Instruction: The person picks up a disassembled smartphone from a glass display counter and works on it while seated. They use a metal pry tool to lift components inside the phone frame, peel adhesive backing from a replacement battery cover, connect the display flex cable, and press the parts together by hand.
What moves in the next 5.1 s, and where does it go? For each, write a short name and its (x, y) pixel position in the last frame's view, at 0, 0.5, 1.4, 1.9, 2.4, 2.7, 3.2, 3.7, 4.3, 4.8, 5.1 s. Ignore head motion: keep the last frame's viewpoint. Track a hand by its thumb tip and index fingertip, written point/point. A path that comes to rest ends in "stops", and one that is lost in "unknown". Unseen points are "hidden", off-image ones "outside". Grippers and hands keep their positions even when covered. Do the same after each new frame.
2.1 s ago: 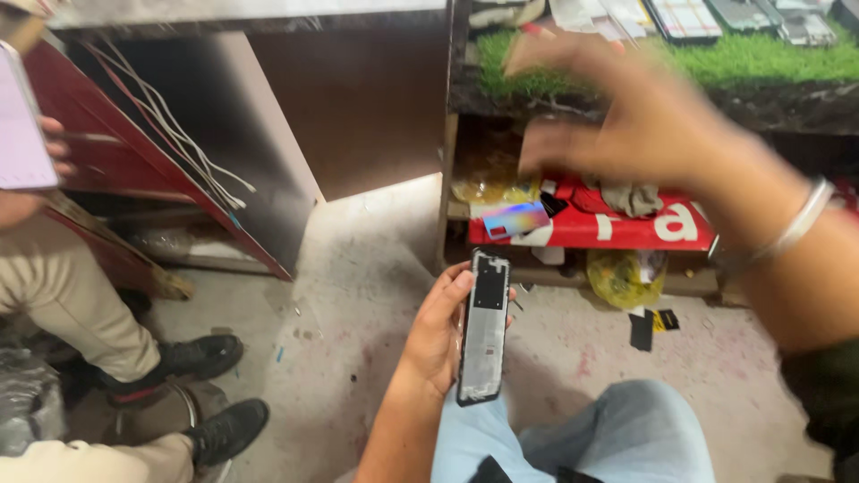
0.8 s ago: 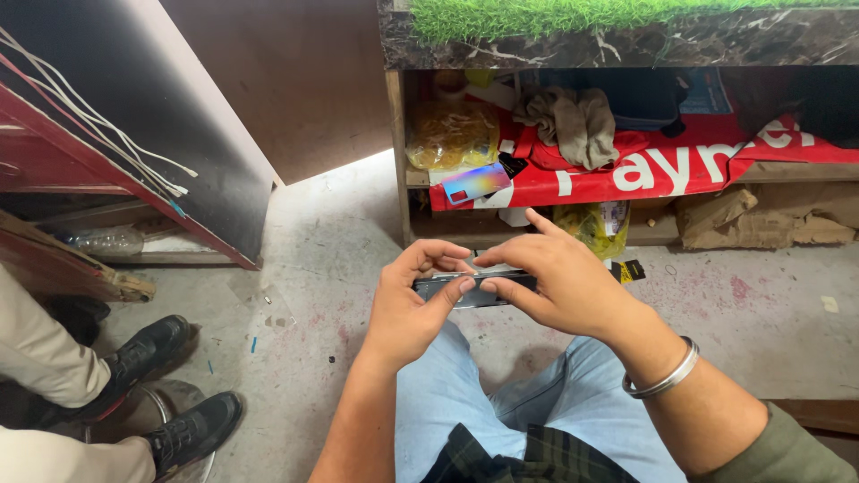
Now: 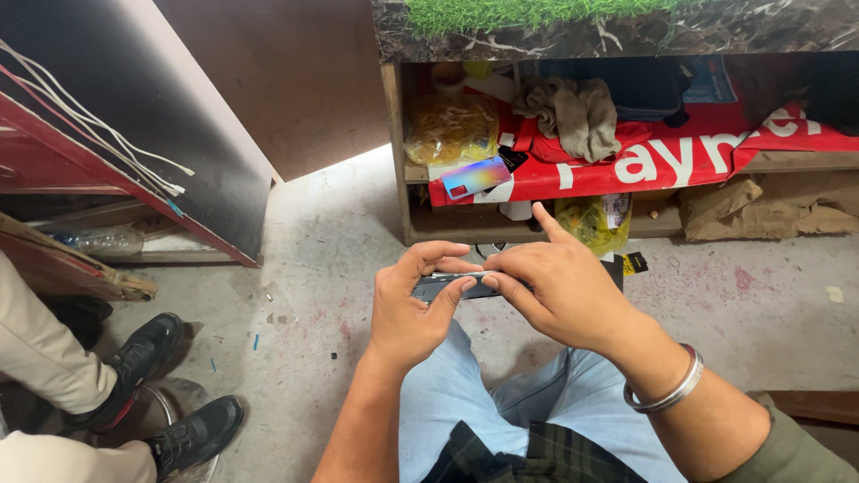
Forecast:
disassembled smartphone frame: (472, 286) (470, 285) (474, 264) (464, 233) (453, 251) (455, 259) (451, 259) (450, 259) (450, 260) (454, 265) (461, 274)
left hand: (469, 278)/(461, 248) (470, 276)/(462, 257) (448, 258)/(440, 242) (422, 245)/(417, 223) (421, 251)/(409, 217) (448, 258)/(417, 204) (444, 255)/(420, 204) (442, 256)/(417, 207) (443, 262)/(418, 210) (429, 252)/(440, 249) (442, 256)/(443, 252)
right hand: (491, 281)/(492, 274) (488, 277)/(488, 271) (524, 246)/(539, 189) (482, 273)/(479, 253) (479, 281)/(460, 272) (485, 291)/(464, 295) (480, 285)/(454, 289) (478, 285)/(453, 290) (476, 293)/(453, 289) (467, 301)/(469, 283) (470, 308)/(475, 283)

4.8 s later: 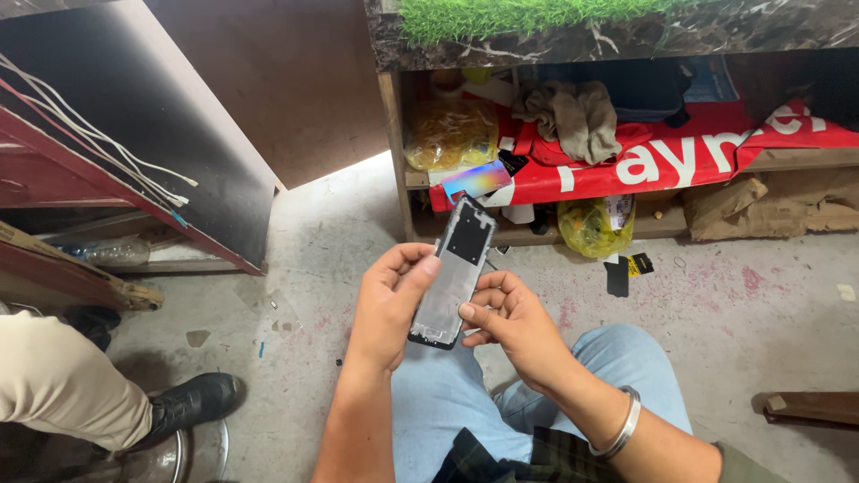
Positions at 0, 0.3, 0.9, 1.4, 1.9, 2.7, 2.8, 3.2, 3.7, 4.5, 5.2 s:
disassembled smartphone frame: (454, 272) (461, 281) (467, 267) (467, 271) (472, 271) (469, 275) (470, 275) (470, 275) (472, 279) (460, 271) (450, 275)
left hand: (427, 260)/(439, 256) (441, 263)/(442, 259) (456, 271)/(451, 263) (463, 275)/(455, 270) (462, 273)/(458, 270) (459, 276)/(458, 271) (461, 276)/(459, 271) (456, 276)/(457, 272) (456, 278)/(457, 274) (457, 277)/(424, 231) (426, 250)/(387, 224)
right hand: (467, 308)/(470, 289) (471, 315)/(476, 290) (497, 278)/(501, 227) (483, 278)/(473, 252) (481, 277)/(479, 261) (482, 277)/(479, 267) (482, 276)/(479, 268) (484, 276)/(477, 268) (485, 277)/(478, 268) (503, 265)/(501, 258) (497, 288)/(476, 256)

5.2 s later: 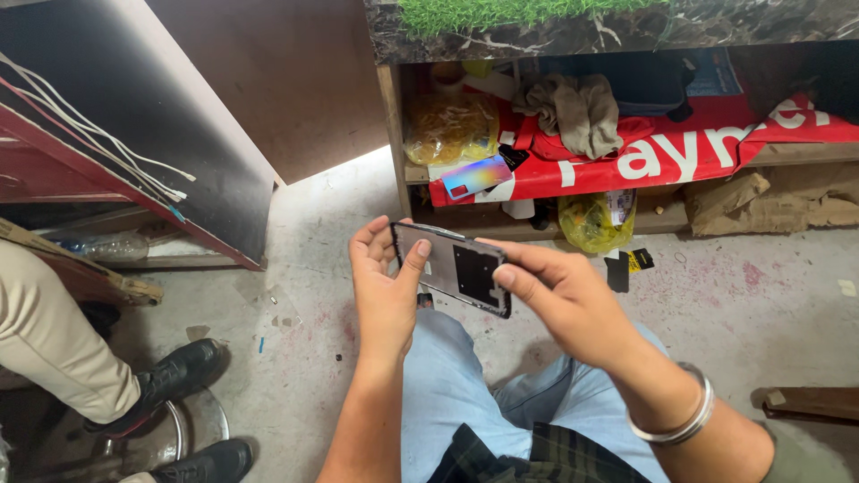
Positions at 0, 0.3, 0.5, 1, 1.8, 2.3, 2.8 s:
left hand: (426, 244)/(387, 218) (427, 247)/(403, 222) stops
right hand: (498, 281)/(477, 249) (469, 304)/(465, 255) (462, 306)/(460, 255) (455, 305)/(456, 252) (452, 306)/(453, 252) (455, 301)/(456, 249) (472, 282)/(463, 248)

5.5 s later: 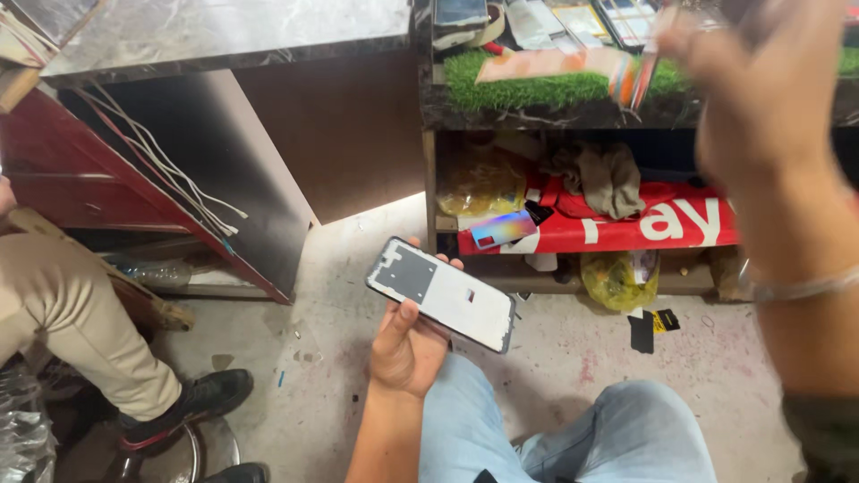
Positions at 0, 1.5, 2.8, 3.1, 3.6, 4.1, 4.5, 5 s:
disassembled smartphone frame: (442, 295) (486, 326) (485, 325) (486, 324) (482, 322) (488, 320) hidden hidden
black replacement display with red pull tab: (564, 67) (516, 309) (492, 316) (493, 316) (489, 316) (495, 313) (493, 311) (484, 314)
left hand: (410, 307)/(413, 246) (502, 360)/(472, 275) (488, 345)/(467, 269) (489, 343)/(468, 271) (481, 323)/(465, 269) (489, 311)/(453, 267) (470, 297)/(460, 283) (444, 289)/(448, 288)
right hand: (685, 40)/outside (528, 373)/(544, 294) (518, 378)/(513, 309) (519, 377)/(508, 320) (508, 396)/(494, 315) (508, 385)/(501, 310) (499, 384)/(504, 312) (493, 385)/(500, 317)

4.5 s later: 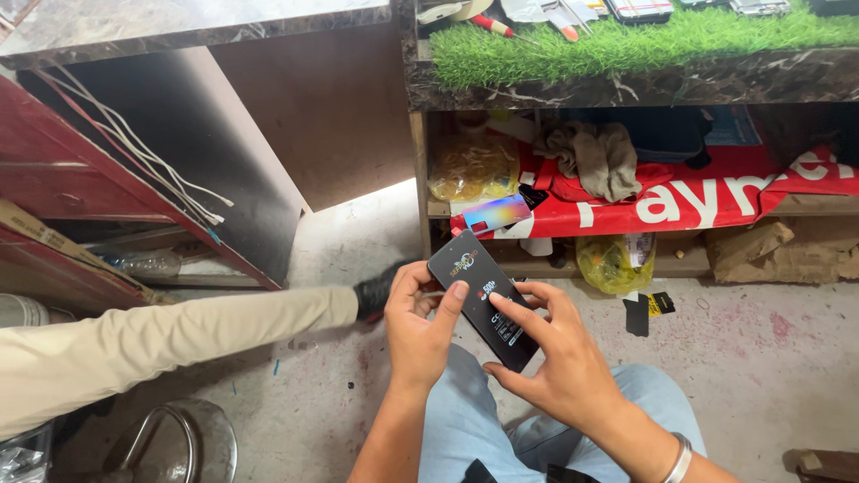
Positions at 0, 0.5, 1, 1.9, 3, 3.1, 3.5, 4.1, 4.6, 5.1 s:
black replacement display with red pull tab: (485, 299) (475, 302) (468, 295) (463, 293) (468, 301) (472, 304) (480, 300) (488, 311) (493, 319) (493, 316)
left hand: (461, 286)/(450, 271) (434, 277)/(438, 277) (410, 273)/(417, 268) (404, 273)/(411, 266) (419, 278)/(422, 283) (430, 279)/(432, 284) (429, 275)/(447, 274) (452, 287)/(452, 275) (458, 290)/(447, 251) (453, 285)/(445, 253)
right hand: (491, 373)/(496, 300) (484, 374)/(491, 305) (519, 340)/(520, 313) (529, 316)/(518, 311) (494, 354)/(510, 290) (474, 370)/(480, 297) (477, 350)/(473, 292) (494, 344)/(478, 291) (504, 347)/(480, 302) (501, 344)/(482, 300)

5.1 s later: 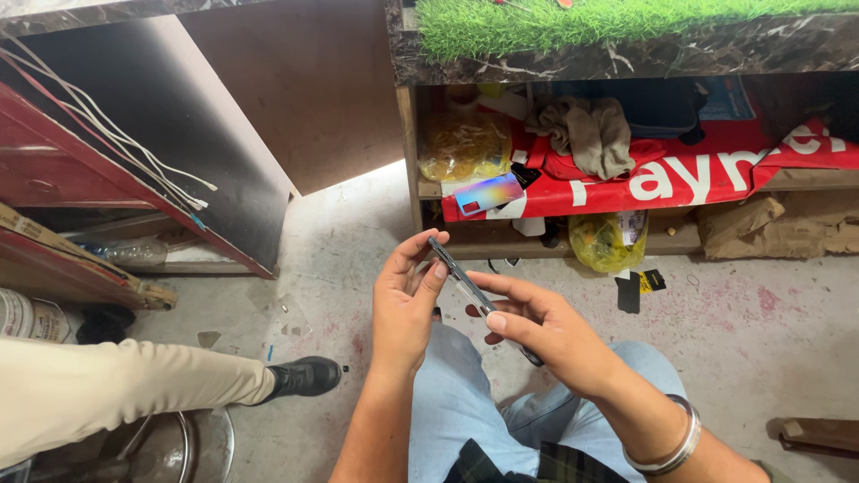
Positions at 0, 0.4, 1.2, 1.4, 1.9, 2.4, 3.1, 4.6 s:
disassembled smartphone frame: (481, 297) (474, 298) (466, 291) (467, 290) (485, 290) (490, 279) (460, 285) (468, 298)
left hand: (444, 265)/(435, 233) (429, 259)/(427, 234) (425, 257)/(422, 235) (425, 257)/(421, 235) (428, 257)/(425, 235) (425, 275)/(442, 234) (423, 279)/(443, 234) (442, 286)/(443, 254)
right hand: (493, 323)/(473, 279) (470, 378)/(465, 267) (472, 328)/(457, 261) (473, 328)/(457, 262) (495, 315)/(474, 288) (527, 297)/(491, 277) (559, 281)/(543, 275) (454, 336)/(448, 265)

